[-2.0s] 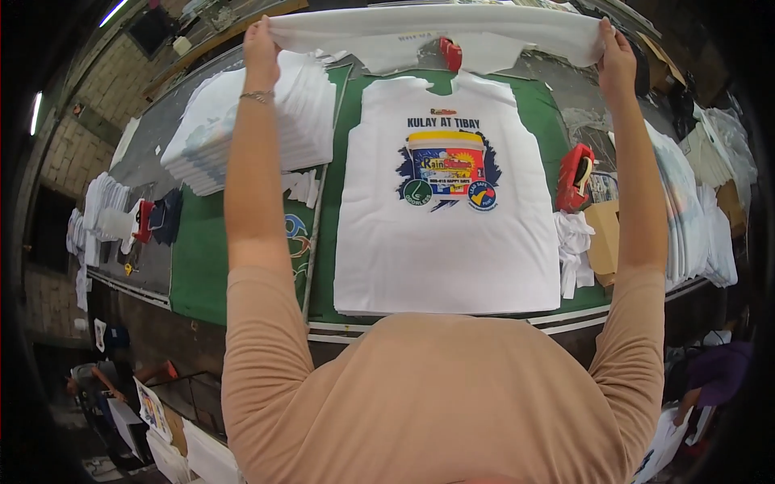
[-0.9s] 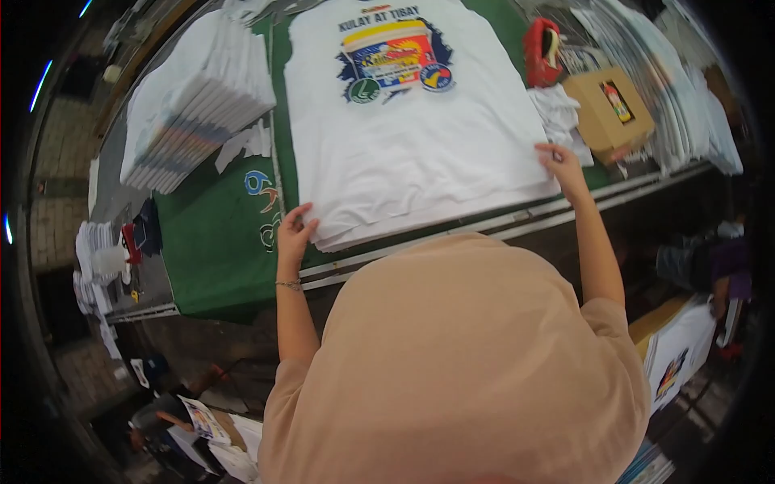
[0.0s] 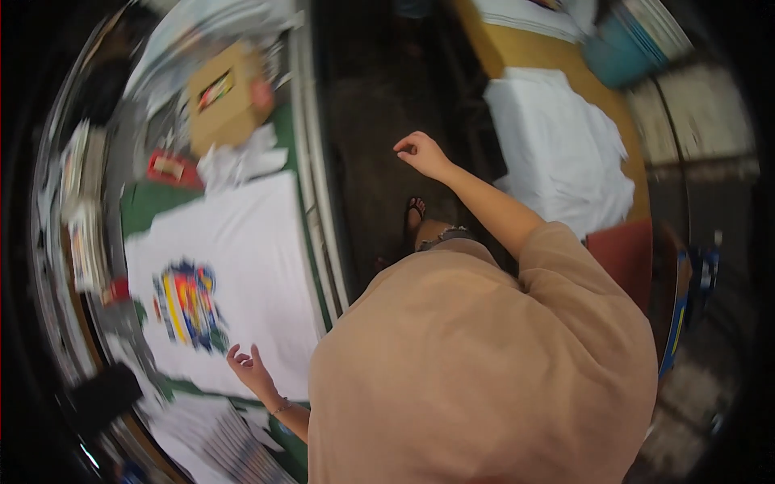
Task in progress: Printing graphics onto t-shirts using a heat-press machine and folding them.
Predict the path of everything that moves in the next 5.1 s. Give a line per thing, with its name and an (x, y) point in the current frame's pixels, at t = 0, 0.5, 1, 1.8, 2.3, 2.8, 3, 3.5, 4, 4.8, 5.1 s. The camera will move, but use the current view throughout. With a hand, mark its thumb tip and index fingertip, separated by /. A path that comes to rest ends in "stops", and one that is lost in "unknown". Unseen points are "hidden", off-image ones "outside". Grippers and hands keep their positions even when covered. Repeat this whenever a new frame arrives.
plain white shirt: (539, 151) (547, 136) (563, 134) (579, 131) (616, 230) (609, 306) (608, 293) (589, 296) (602, 302) (565, 276) (549, 273)
left hand: (257, 347)/(242, 345) (411, 120)/(408, 114) (536, 71)/(534, 68) (556, 62)/(552, 59) (577, 78)/(578, 67) (607, 183)/(608, 176) (616, 184)/(621, 178) (584, 201)/(578, 200) (569, 209)/(561, 213) unknown
right hand: (401, 156)/(399, 150) (581, 175)/(580, 177) (588, 213)/(592, 220) (596, 209)/(598, 212) (577, 322)/(581, 328) (588, 399)/(586, 403) (609, 383)/(609, 386) (582, 367)/(576, 370) (571, 365)/(566, 361) (615, 353)/(613, 348) (618, 350)/(615, 343)

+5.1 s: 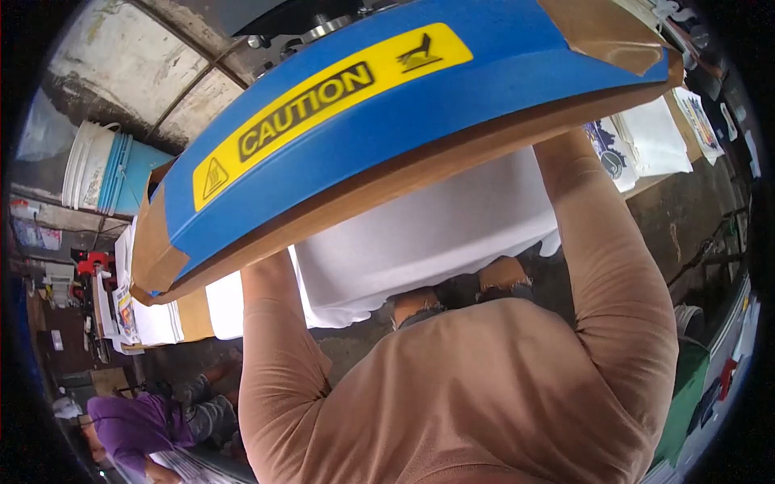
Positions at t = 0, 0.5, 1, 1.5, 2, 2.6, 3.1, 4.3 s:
plain white shirt: (424, 236) (432, 243) (439, 232) (433, 283) stops
printed transfer paper sheet: (608, 151) (608, 151) (608, 151) (605, 138) (685, 181) (442, 226) (403, 180) (406, 168)
right hand: (521, 68)/(511, 73) (548, 177)/(531, 189) (523, 193)/(531, 187) (531, 181)/(536, 179) (696, 196)/(694, 193) (531, 184)/(521, 167) (484, 141)/(475, 120) (519, 120)/(515, 120)

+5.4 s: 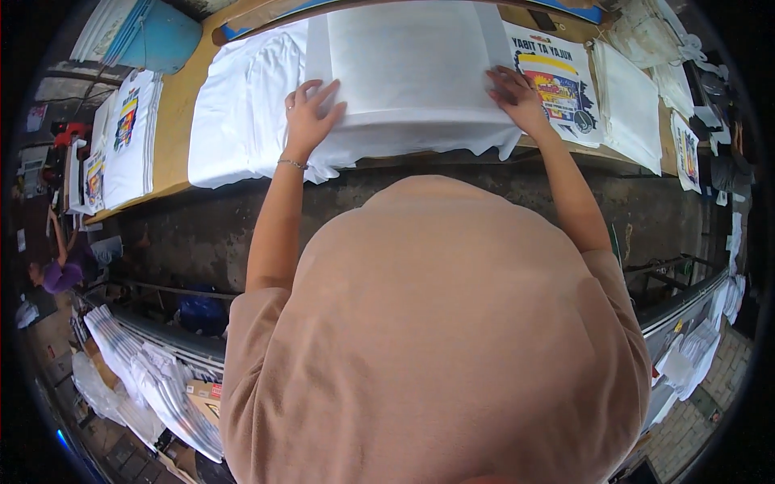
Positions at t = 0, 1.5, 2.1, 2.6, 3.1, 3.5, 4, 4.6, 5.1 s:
printed transfer paper sheet: (412, 60) (386, 90) hidden hidden hidden hidden hidden hidden hidden
blue heat press lid with black handle: hidden (406, 19) (393, 39) (385, 33) stops
plain white shirt: (248, 115) (248, 115) (248, 115) (245, 110) (260, 113) (230, 134) (223, 137) (196, 148) (182, 152)
left hand: (341, 106)/(336, 85) outside (411, 141)/(405, 144) (276, 131)/(269, 126) (222, 137)/(224, 142) (163, 151)/(166, 155) (218, 153)/(215, 153) (196, 135)/(221, 139) (162, 140)/(186, 131)
right hand: (493, 94)/(490, 74) outside (435, 143)/(440, 141) (462, 206)/(463, 191) (383, 197)/(379, 188) (289, 137)/(291, 134) (256, 128)/(262, 131) (230, 131)/(228, 133) (259, 137)/(262, 141)

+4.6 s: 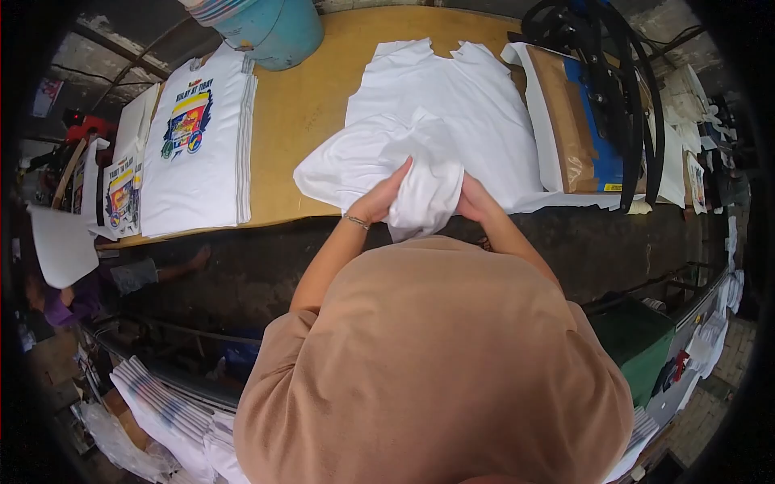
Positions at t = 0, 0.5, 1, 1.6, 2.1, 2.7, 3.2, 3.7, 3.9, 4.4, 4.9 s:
plain white shirt: (394, 175) (376, 178) (404, 178) (431, 170) (434, 174) (452, 131) (508, 87) (570, 206) (568, 247) (446, 198) (412, 165)
left hand: (408, 160)/(426, 171) (336, 153)/(379, 149) (319, 149)/(352, 142) (283, 155)/(297, 142) (350, 205)/(356, 199) (263, 103)/(262, 86) (181, 75)/(184, 66) (157, 198)/(148, 175) (163, 238)/(143, 210) (246, 151)/(249, 138) (332, 120)/(331, 111)
right hand: (448, 166)/(430, 166) (461, 177)/(456, 182) (494, 142)/(471, 143) (585, 129)/(573, 123) (572, 144)/(564, 140) (649, 116)/(642, 101) (654, 112)/(651, 101) (686, 192)/(689, 166) (693, 203)/(696, 178) (594, 112)/(587, 105) (485, 157)/(480, 143)

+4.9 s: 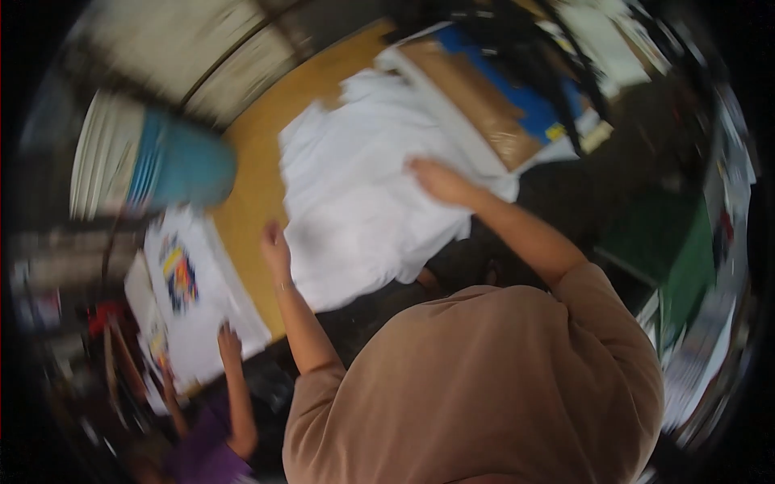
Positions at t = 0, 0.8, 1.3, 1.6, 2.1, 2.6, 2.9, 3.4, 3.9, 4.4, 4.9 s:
left hand: (282, 229)/(277, 221) (637, 280)/(635, 279) (661, 324)/(652, 329) (651, 341)/(632, 351) (644, 341)/(635, 344) stops
right hand: (422, 181)/(410, 172) (639, 329)/(643, 335) (638, 347)/(637, 350) (645, 348)/(641, 354) (639, 353)/(635, 353) (639, 337)/(637, 343) (632, 365)/(629, 367) (640, 336)/(637, 340) (625, 373)/(623, 375) (639, 337)/(637, 341) (636, 353)/(636, 358)

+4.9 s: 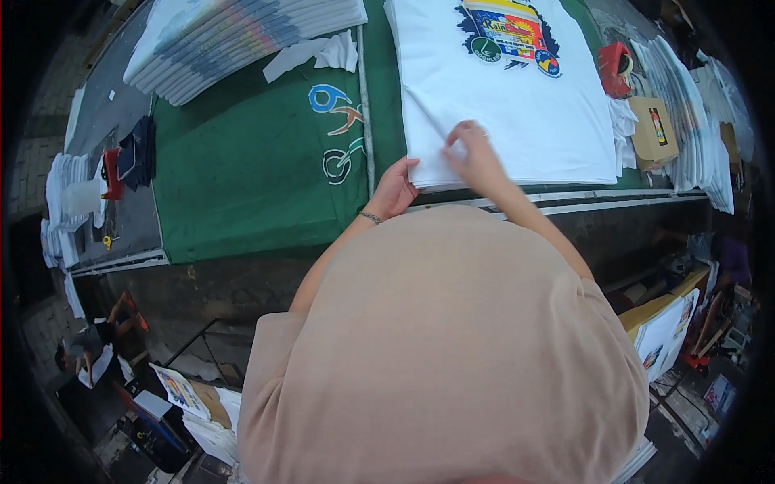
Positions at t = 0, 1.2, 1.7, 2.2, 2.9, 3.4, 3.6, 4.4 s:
right hand: (451, 153)/(456, 145) (437, 161)/(441, 160) (429, 171)/(438, 162) (479, 132)/(482, 129) (469, 140)/(469, 138) (434, 168)/(440, 162) (480, 138)/(483, 139) (480, 140)/(482, 136)

